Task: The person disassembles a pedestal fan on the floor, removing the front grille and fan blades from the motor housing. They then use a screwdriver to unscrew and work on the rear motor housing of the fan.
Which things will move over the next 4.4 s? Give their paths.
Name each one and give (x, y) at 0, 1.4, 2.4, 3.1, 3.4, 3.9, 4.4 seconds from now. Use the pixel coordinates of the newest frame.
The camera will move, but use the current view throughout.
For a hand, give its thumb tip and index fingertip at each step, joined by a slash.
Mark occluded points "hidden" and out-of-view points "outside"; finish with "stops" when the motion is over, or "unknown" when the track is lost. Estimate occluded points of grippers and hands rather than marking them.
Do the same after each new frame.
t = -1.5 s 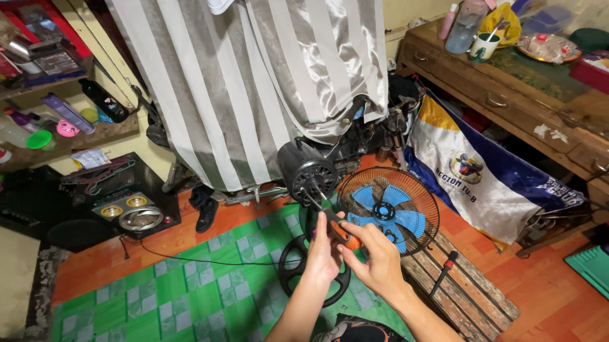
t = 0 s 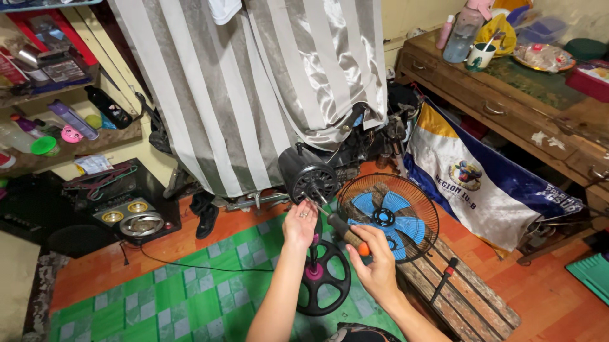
screwdriver with black and orange handle: (341, 226) (338, 228) (339, 223) (340, 222) (339, 221) (348, 225) (365, 242)
left hand: (292, 196)/(309, 190) (292, 193)/(310, 191) (292, 191)/(309, 189) (291, 191)/(308, 191) (294, 190)/(308, 191) (292, 194)/(309, 191) (307, 215)/(310, 203)
right hand: (348, 248)/(355, 228) (347, 248)/(351, 232) (347, 243)/(350, 227) (348, 242)/(352, 226) (349, 240)/(352, 224) (359, 244)/(362, 228) (383, 256)/(385, 242)

